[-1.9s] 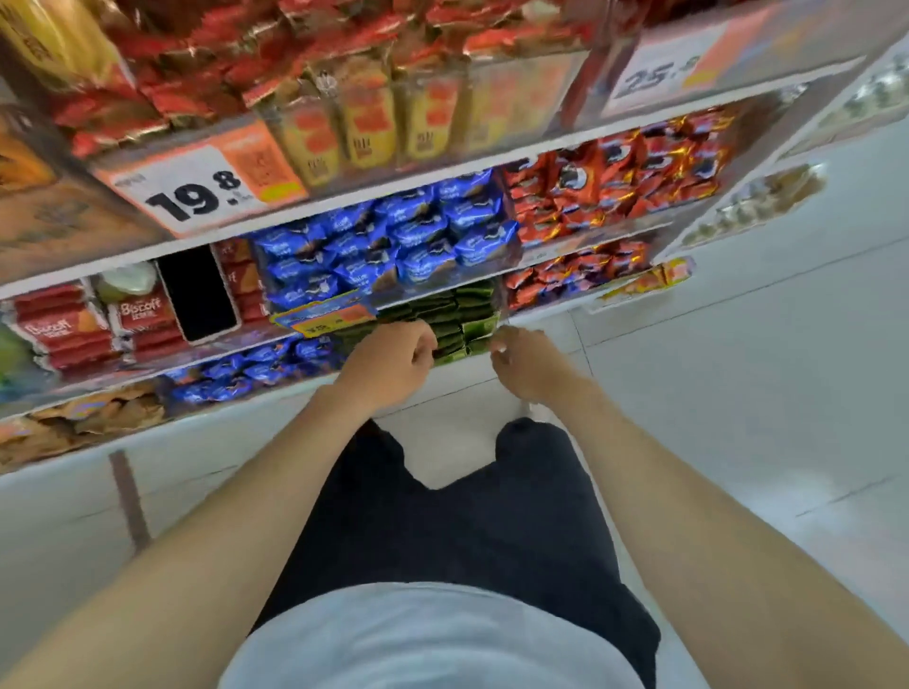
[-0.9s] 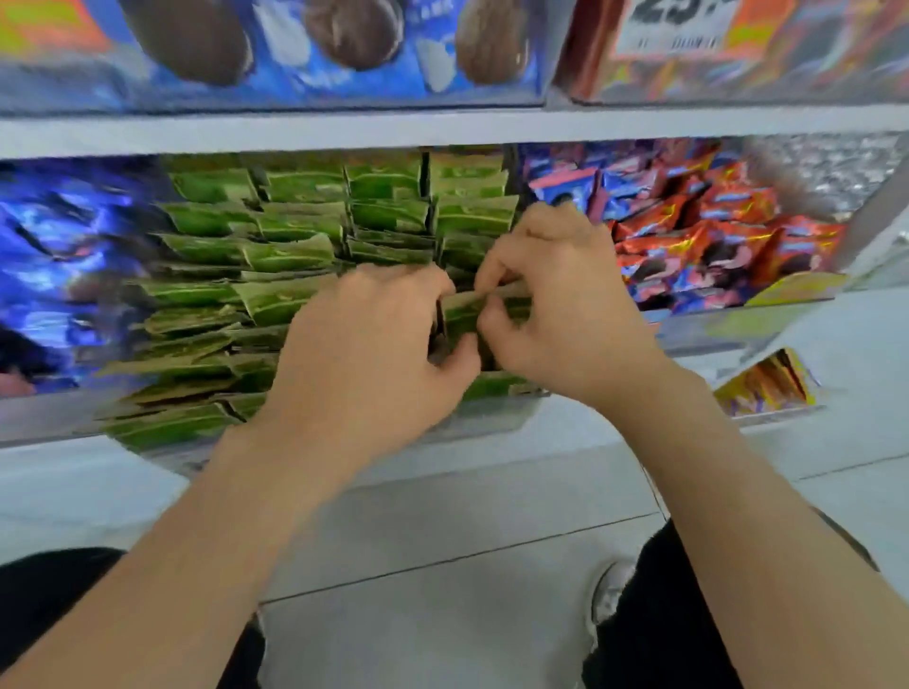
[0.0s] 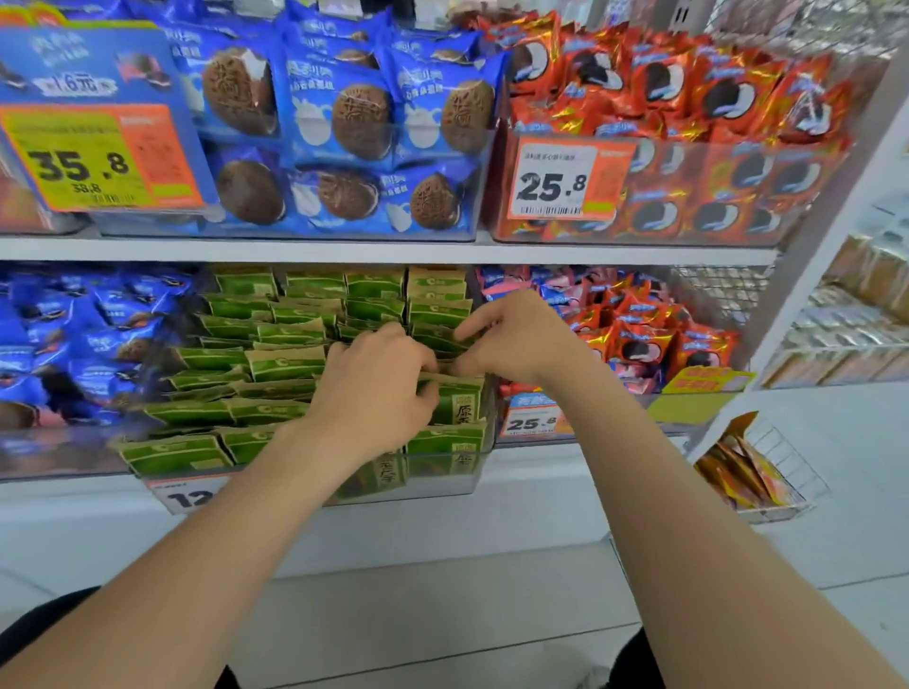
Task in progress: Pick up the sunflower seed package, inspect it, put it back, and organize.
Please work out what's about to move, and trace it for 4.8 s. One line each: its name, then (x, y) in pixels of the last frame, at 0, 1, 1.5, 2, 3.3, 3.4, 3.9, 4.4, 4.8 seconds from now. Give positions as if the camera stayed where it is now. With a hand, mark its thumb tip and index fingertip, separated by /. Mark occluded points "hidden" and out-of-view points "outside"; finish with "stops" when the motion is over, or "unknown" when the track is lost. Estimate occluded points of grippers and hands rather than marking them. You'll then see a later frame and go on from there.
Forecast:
green sunflower seed packet: hidden hidden hidden (453, 392) (412, 432) (413, 431) (423, 462) (402, 427) (446, 351)
left hand: (441, 375)/(447, 370) (423, 405)/(412, 432) (431, 387)/(414, 413) (434, 410)/(406, 375) (362, 360)/(380, 366) (367, 359)/(390, 365) (416, 396)/(433, 427) (382, 368)/(397, 394) (428, 401)/(430, 420)
right hand: (466, 371)/(459, 343) (443, 341)/(460, 344) (440, 331)/(459, 318) (478, 375)/(469, 372) (453, 378)/(423, 377) (456, 377)/(413, 381) (444, 391)/(423, 407) (414, 404)/(411, 397) (442, 366)/(453, 410)

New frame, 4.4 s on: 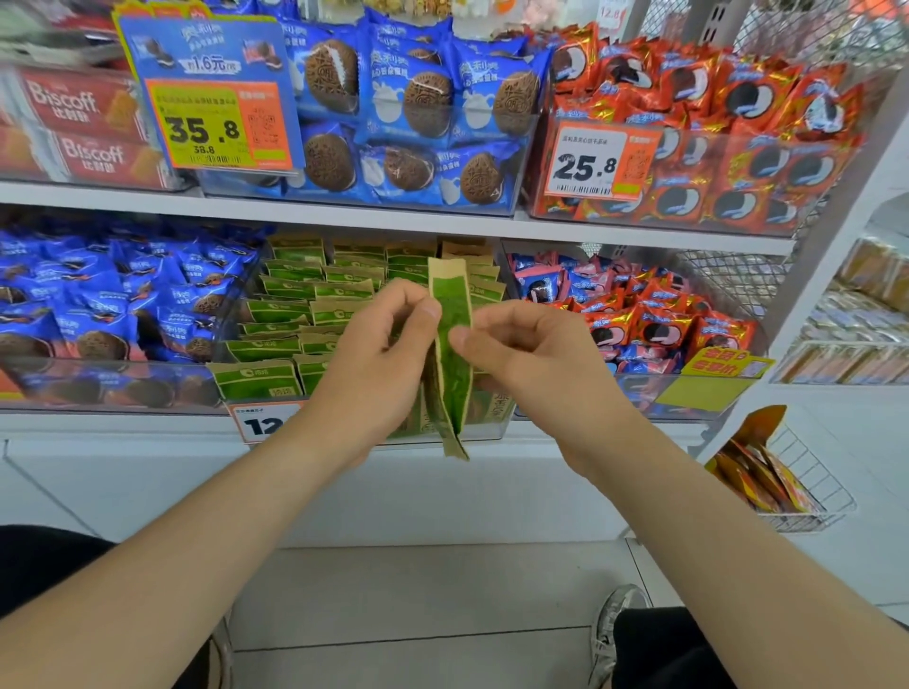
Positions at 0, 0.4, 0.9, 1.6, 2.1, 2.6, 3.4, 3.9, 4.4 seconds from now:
green sunflower seed packet: (449, 355) (490, 291) (483, 301) (501, 294) (472, 288) (494, 299) (470, 420) (481, 454) (522, 367)
left hand: (434, 303)/(446, 328) (474, 330)/(472, 353) (457, 360)/(473, 366) (457, 323)/(464, 336) (435, 345)/(434, 341) (465, 348)/(478, 356) (468, 358)/(481, 370) (489, 381)/(491, 403) (476, 399)/(495, 397)
right hand: (460, 335)/(458, 330) (488, 300)/(491, 350) (498, 321)/(487, 352) (503, 313)/(508, 310) (503, 318)/(482, 329) (505, 323)/(494, 335) (486, 343)/(480, 372) (488, 422)/(504, 396) (528, 322)/(547, 309)

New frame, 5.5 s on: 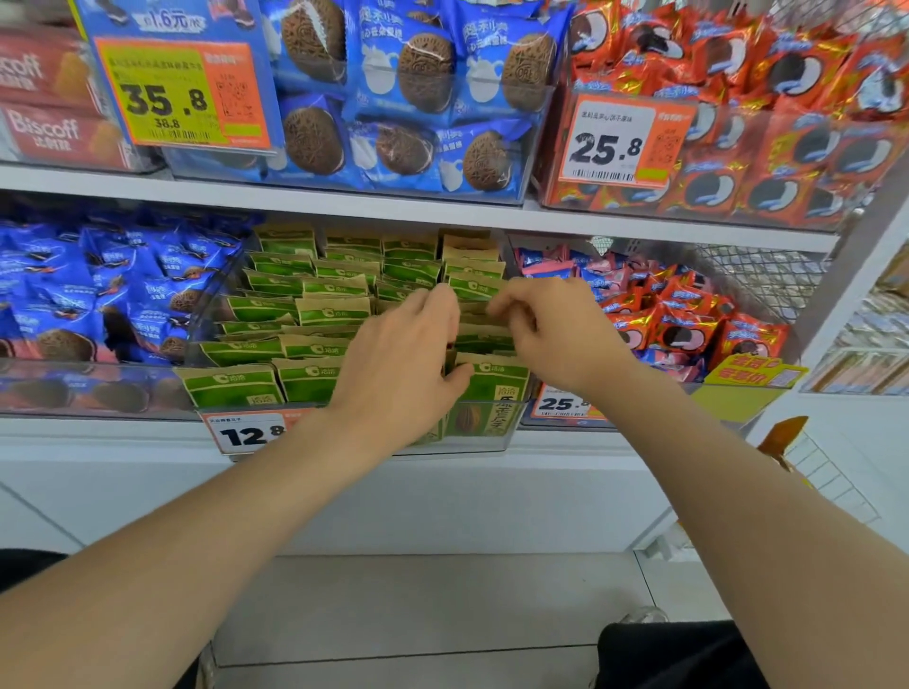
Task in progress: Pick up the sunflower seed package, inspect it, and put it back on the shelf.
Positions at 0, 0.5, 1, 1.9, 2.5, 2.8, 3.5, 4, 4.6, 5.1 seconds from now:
green sunflower seed packet: (480, 320) (472, 321) (509, 260) (462, 377) (446, 346) (463, 279) (488, 290) (456, 298) (469, 266) (478, 302)
left hand: (475, 360)/(455, 334) (475, 354)/(482, 337) (454, 361)/(465, 331) (464, 305)/(455, 332) (421, 288)/(438, 305) (452, 294)/(457, 329) (466, 329)/(468, 328) (423, 312)/(456, 291) (467, 369)/(482, 278) (467, 364)/(465, 317)
right hand: (521, 309)/(490, 315) (496, 323)/(489, 319) (566, 210)/(563, 207) (495, 305)/(469, 334) (447, 339)/(450, 337) (477, 315)/(491, 351) (514, 310)/(479, 342) (503, 347)/(528, 324) (468, 347)/(471, 366) (493, 346)/(480, 366)

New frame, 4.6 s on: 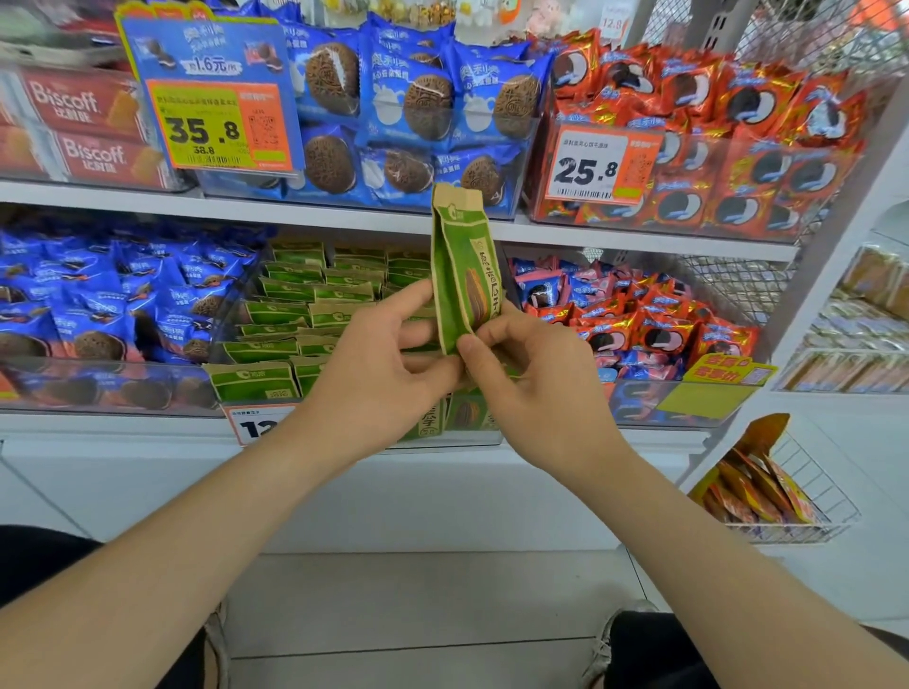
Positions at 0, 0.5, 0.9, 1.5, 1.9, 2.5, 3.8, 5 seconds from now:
green sunflower seed packet: (466, 273) (474, 304) (469, 364) (472, 378) (498, 416) (569, 251) (468, 346) hidden
left hand: (464, 362)/(477, 283) (465, 357)/(462, 317) (469, 330)/(455, 315) (463, 347)/(472, 352) (487, 372)/(504, 387) (453, 312)/(472, 308) (450, 347)/(447, 342) (466, 317)/(468, 326)
right hand: (465, 343)/(468, 360) (487, 343)/(476, 360) (486, 322)/(487, 342) (496, 314)/(483, 299) (494, 369)/(514, 364) (576, 256)/(622, 204) (497, 334)/(469, 327) (477, 343)/(479, 335)

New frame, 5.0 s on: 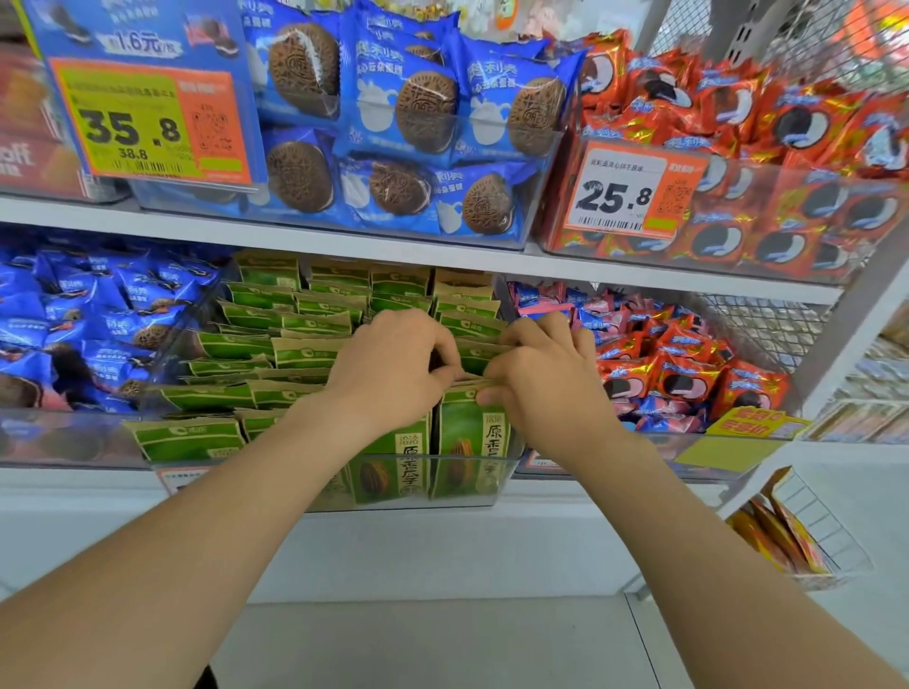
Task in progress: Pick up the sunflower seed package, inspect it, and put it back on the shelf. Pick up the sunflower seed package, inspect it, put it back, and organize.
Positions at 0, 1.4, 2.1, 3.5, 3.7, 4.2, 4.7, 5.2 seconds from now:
green sunflower seed packet: hidden (465, 352) (455, 337) (477, 367) (497, 389) (505, 443) (479, 380) (494, 340)
left hand: (463, 361)/(465, 372) (472, 412)/(449, 408) (472, 437)/(443, 425) (438, 308)/(446, 305) (514, 310)/(484, 343) (495, 373)/(502, 420) (462, 321)/(471, 369) (517, 387)/(517, 413)
right hand: (474, 390)/(477, 378) (484, 341)/(484, 315) (453, 303)/(471, 278) (524, 300)/(484, 302) (530, 324)/(478, 337) (533, 351)/(506, 413) (483, 399)/(491, 400) (545, 352)/(531, 405)

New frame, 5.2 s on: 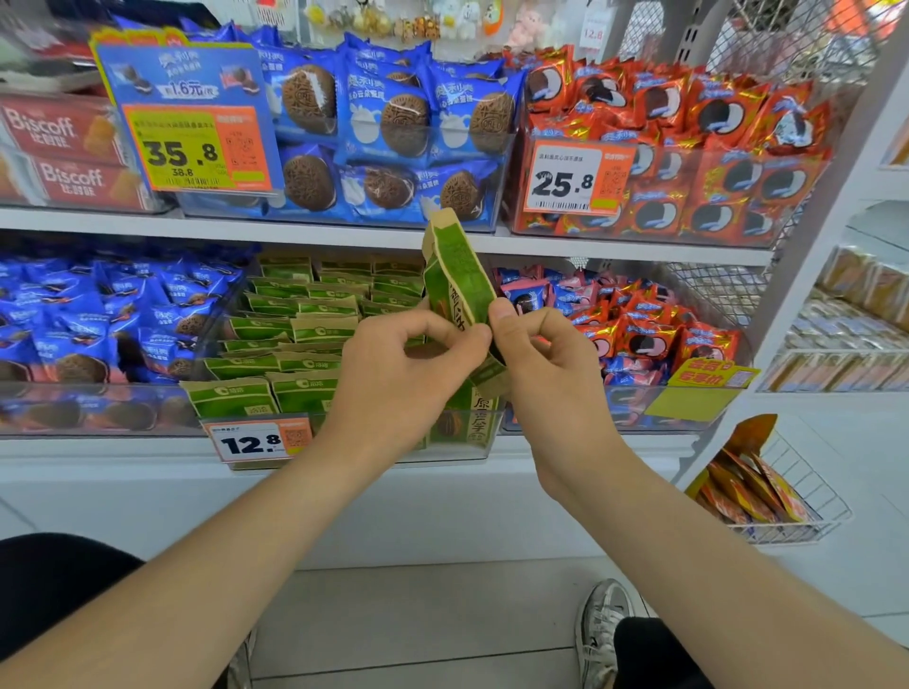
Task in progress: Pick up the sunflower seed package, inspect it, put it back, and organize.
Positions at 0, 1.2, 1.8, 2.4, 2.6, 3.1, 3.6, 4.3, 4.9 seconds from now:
green sunflower seed packet: (463, 296) (504, 298) (465, 288) (481, 281) (485, 286) (454, 359) (454, 396) (467, 449) (486, 403)
left hand: (482, 330)/(484, 351) (459, 313)/(485, 327) (436, 313)/(439, 297) (500, 340)/(495, 357) (480, 350)/(497, 358) (434, 287)/(437, 333) (464, 335)/(464, 368) (465, 395)/(455, 406) (469, 364)/(466, 403)
right hand: (502, 302)/(495, 346) (524, 299)/(498, 305) (510, 319)/(484, 325) (514, 312)/(507, 315) (520, 315)/(512, 323) (467, 397)/(480, 400) (485, 344)/(485, 372) (480, 394)/(496, 395) (492, 333)/(515, 338)

